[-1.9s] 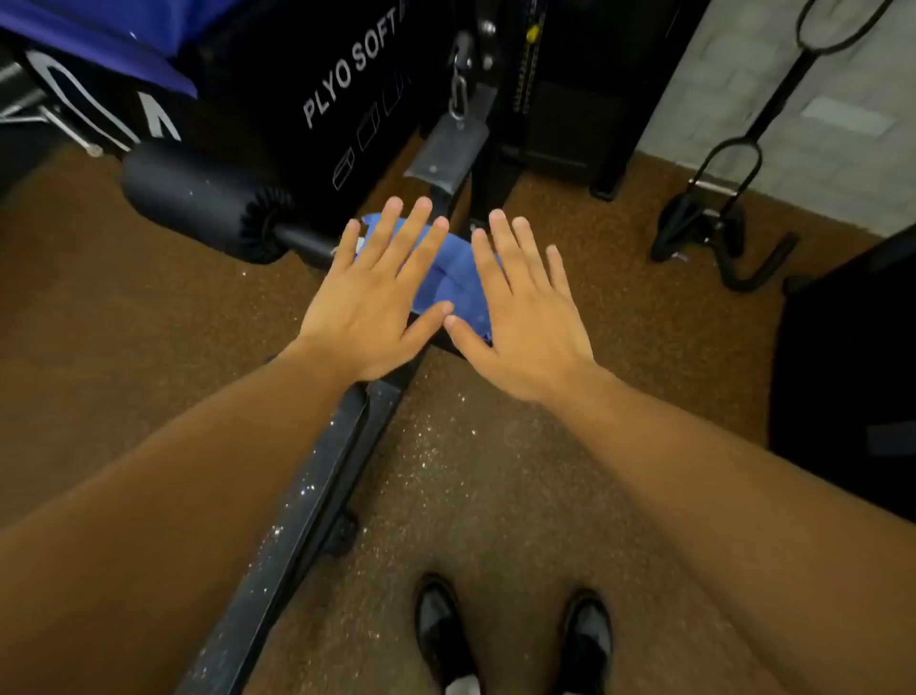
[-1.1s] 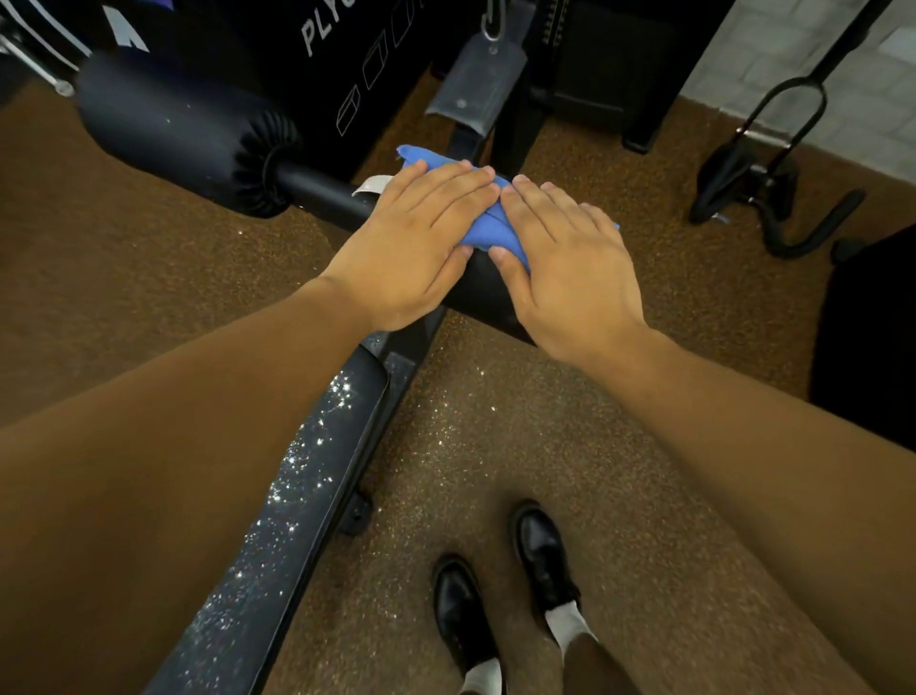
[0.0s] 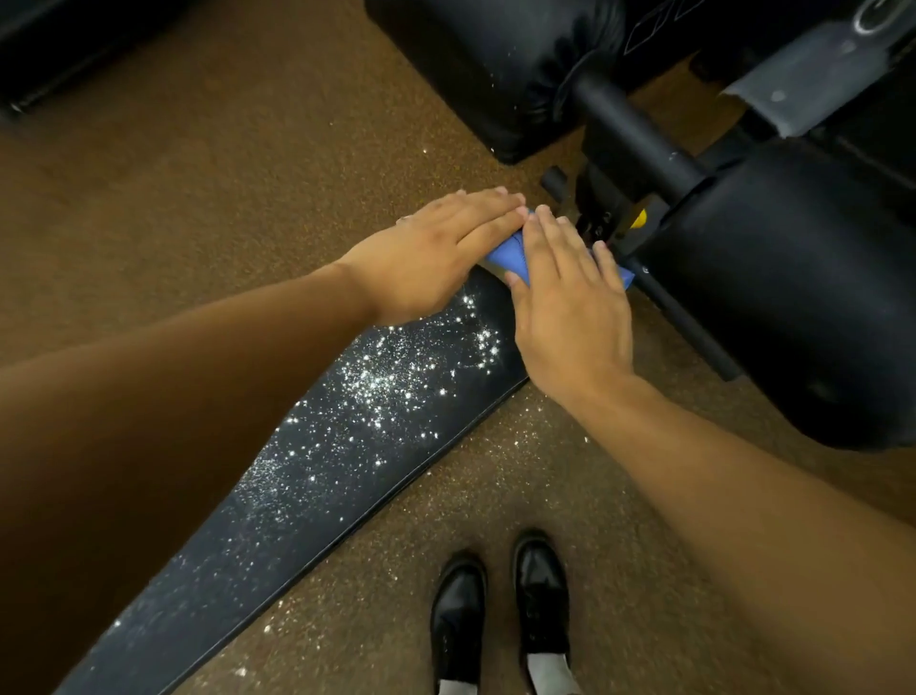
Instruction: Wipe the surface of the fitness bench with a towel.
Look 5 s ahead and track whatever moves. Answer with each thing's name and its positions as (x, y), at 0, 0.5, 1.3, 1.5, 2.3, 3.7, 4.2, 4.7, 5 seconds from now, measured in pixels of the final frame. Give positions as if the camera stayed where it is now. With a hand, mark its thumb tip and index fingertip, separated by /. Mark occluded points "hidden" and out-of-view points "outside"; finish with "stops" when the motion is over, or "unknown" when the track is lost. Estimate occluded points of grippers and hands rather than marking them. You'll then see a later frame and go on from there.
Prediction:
blue towel: (522, 258) (487, 310) (474, 323) (478, 324) (482, 326) (461, 325) (474, 342) (472, 340) (458, 311)
left hand: (466, 256)/(512, 216) (453, 335)/(482, 299) (422, 362)/(381, 321) (406, 360)/(357, 329) (396, 369)/(347, 341) stops
right hand: (517, 273)/(538, 218) (475, 345)/(503, 301) (476, 338)/(469, 283) (474, 322)/(454, 273) (469, 341)/(463, 289) (437, 337)/(433, 283) (458, 358)/(448, 307) (457, 350)/(446, 299) (435, 313)/(425, 264)

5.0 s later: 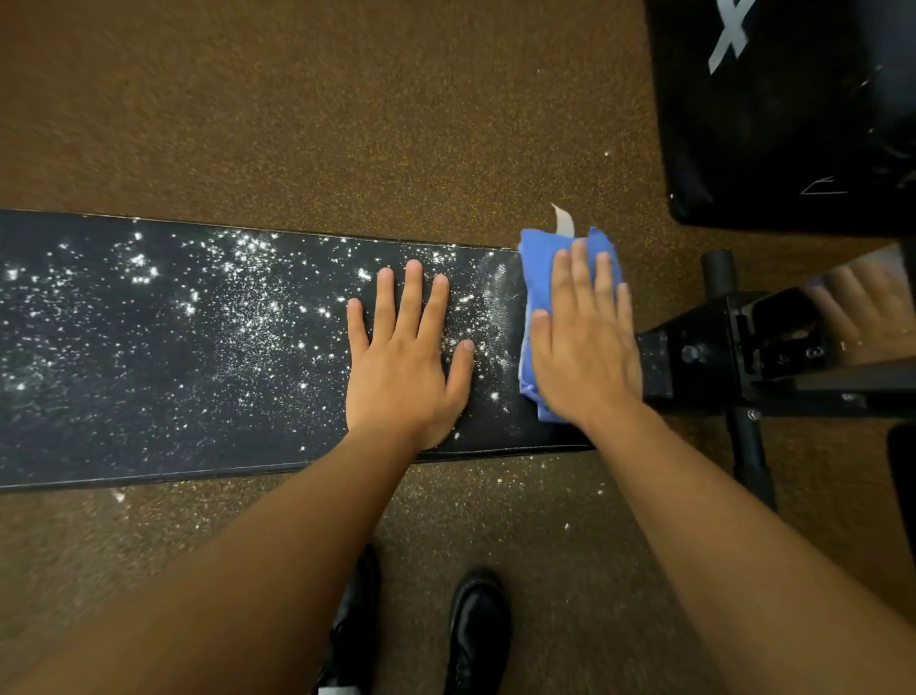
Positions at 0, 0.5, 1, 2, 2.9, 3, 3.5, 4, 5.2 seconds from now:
blue towel: (570, 324) (536, 314) (551, 317) (545, 317) (575, 334) (545, 319) (561, 321) (568, 327) (521, 349)
right hand: (544, 309)/(569, 252) (513, 296)/(539, 240) (522, 296)/(556, 241) (514, 301)/(548, 244) (548, 313)/(582, 260) (512, 301)/(544, 243) (530, 300)/(564, 245) (538, 305)/(571, 251) (491, 340)/(514, 279)

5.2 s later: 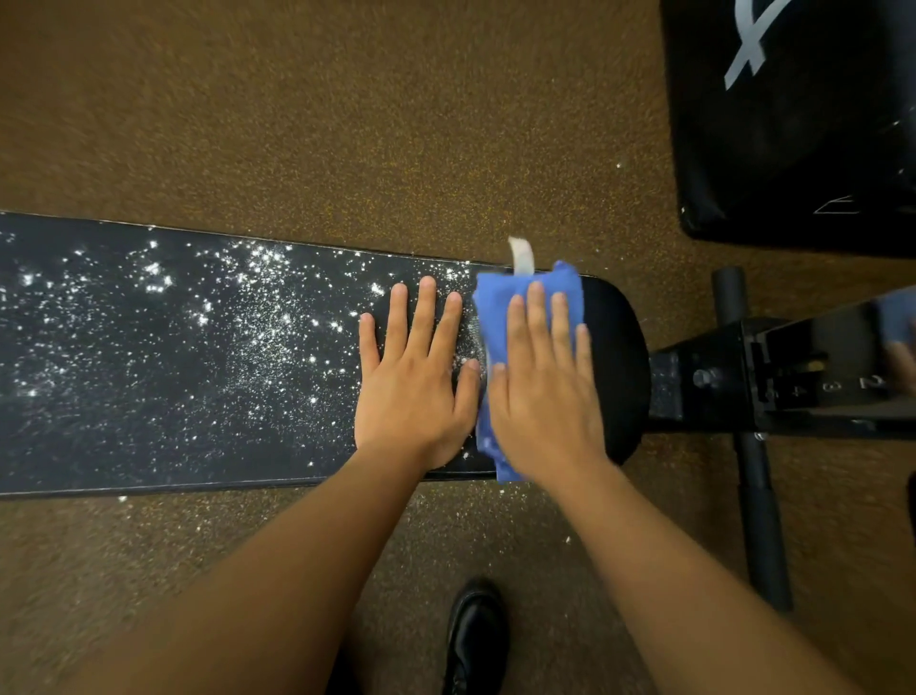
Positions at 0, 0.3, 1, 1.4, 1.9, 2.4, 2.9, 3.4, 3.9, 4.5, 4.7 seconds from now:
blue towel: (532, 370) (596, 368) (544, 354) (540, 365) (492, 383) (479, 357) (466, 356) (460, 358) (461, 351) (436, 400) (536, 400)
left hand: (468, 355)/(448, 290) (470, 352)/(448, 288) (470, 355)/(448, 290) (407, 344)/(385, 270) (367, 358)/(349, 289) stops
right hand: (502, 360)/(527, 298) (574, 348)/(610, 297) (511, 342)/(543, 283) (508, 354)/(539, 290) (463, 375)/(483, 311) (451, 343)/(482, 284) (434, 343)/(464, 282) (428, 343)/(466, 283) (429, 336)/(468, 274) (404, 396)/(432, 330) (505, 391)/(541, 335)

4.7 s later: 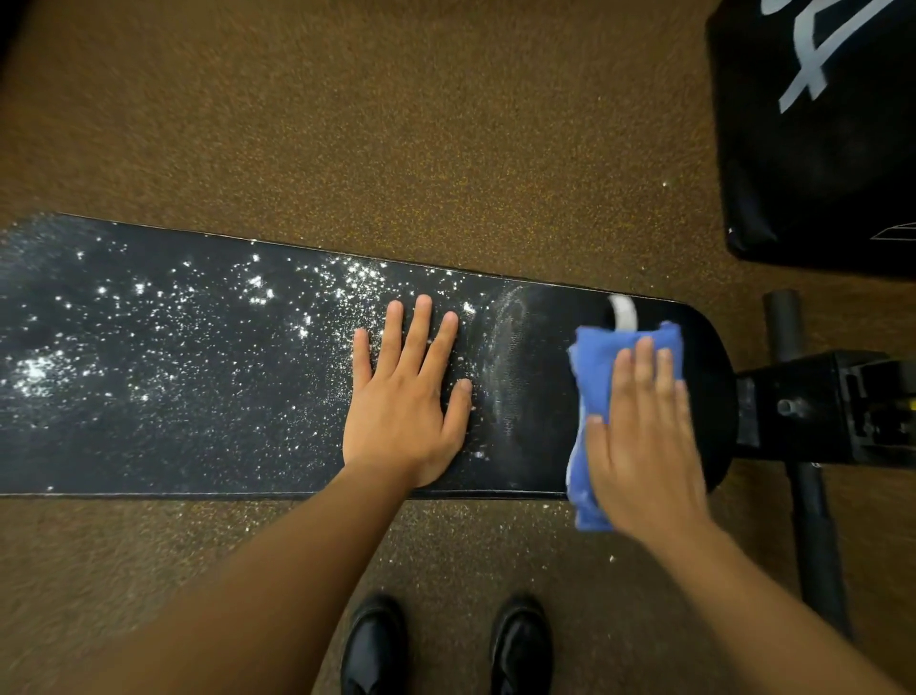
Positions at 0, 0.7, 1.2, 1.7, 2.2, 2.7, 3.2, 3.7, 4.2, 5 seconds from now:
blue towel: (625, 424) (570, 356) (580, 361) (583, 367) (586, 359) (595, 373) (601, 380) (593, 360) (569, 374) (605, 429)
right hand: (595, 414)/(628, 359) (538, 332)/(583, 280) (549, 337)/(594, 285) (554, 343)/(595, 290) (557, 334)/(601, 285) (567, 351)/(612, 303) (572, 356)/(616, 306) (566, 337)/(614, 288) (545, 351)/(588, 299) (581, 421)/(610, 366)

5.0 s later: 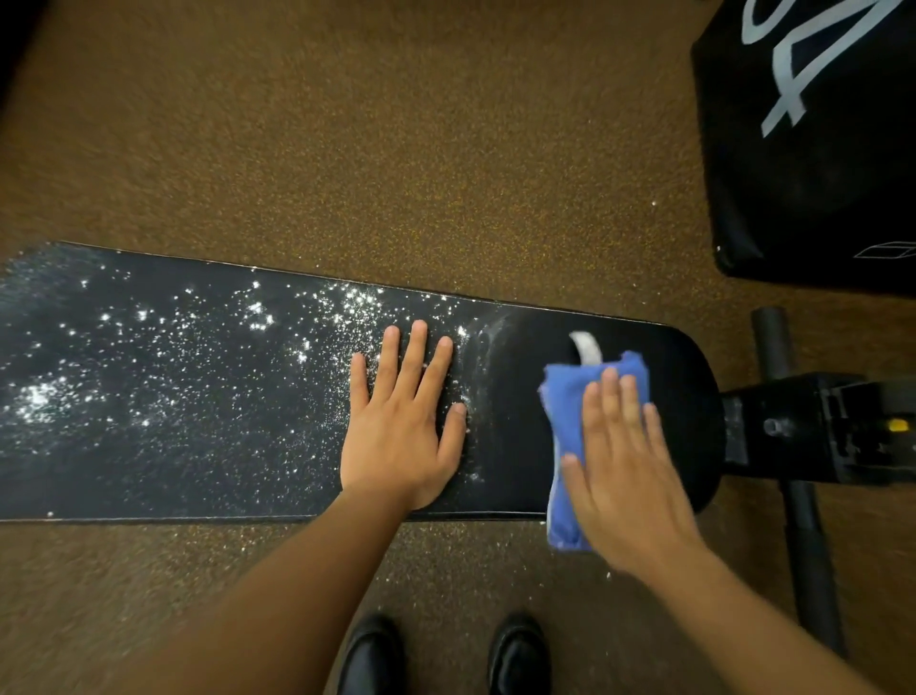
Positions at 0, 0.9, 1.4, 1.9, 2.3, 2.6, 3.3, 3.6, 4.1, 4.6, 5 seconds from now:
blue towel: (597, 450) (564, 438) (566, 456) (541, 393) (540, 393) (539, 395) (475, 429) (535, 378) (535, 389) (518, 393) (521, 437)
left hand: (458, 400)/(440, 336) (458, 401)/(440, 338) (457, 402)/(441, 337) (447, 402)/(430, 331) (372, 386)/(356, 319) (365, 391)/(345, 324) stops
right hand: (573, 442)/(602, 387) (534, 441)/(554, 372) (539, 464)/(564, 397) (510, 380)/(541, 321) (490, 374)/(535, 309) (497, 376)/(538, 314) (445, 417)/(472, 353) (507, 349)/(546, 302) (508, 360)/(550, 313) (491, 364)/(532, 315) (494, 421)/(531, 363)

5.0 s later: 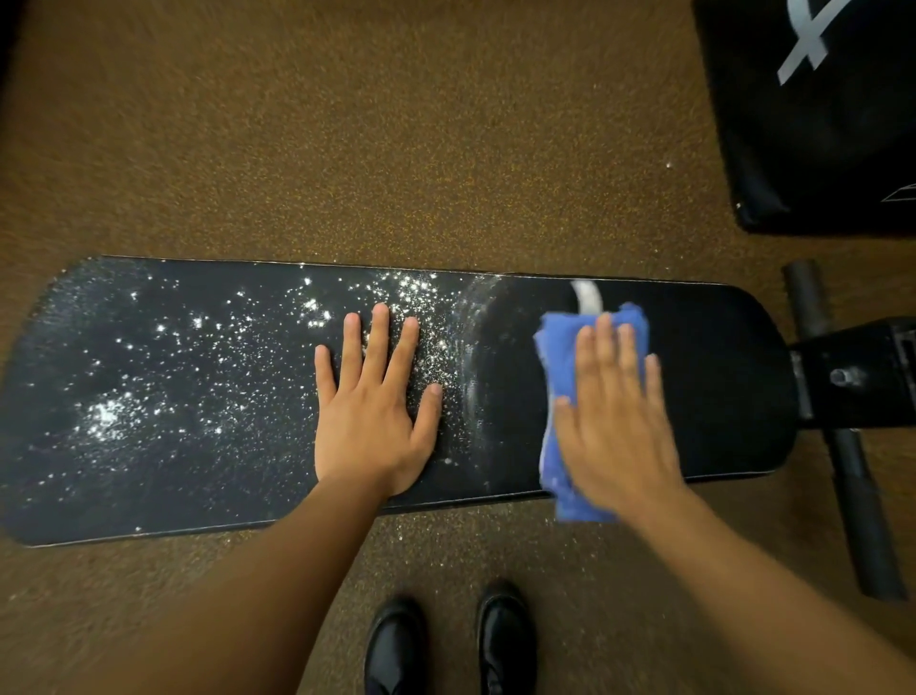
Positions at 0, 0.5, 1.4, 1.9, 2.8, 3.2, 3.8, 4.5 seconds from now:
blue towel: (594, 410) (590, 411) (513, 426) (504, 415) (494, 385) (537, 347) (500, 391) (577, 417)
right hand: (566, 397)/(594, 335) (561, 400)/(588, 338) (494, 433)/(505, 359) (483, 413)/(501, 341) (465, 375)/(497, 307) (508, 323)/(551, 265) (471, 381)/(501, 314) (548, 407)/(577, 344)

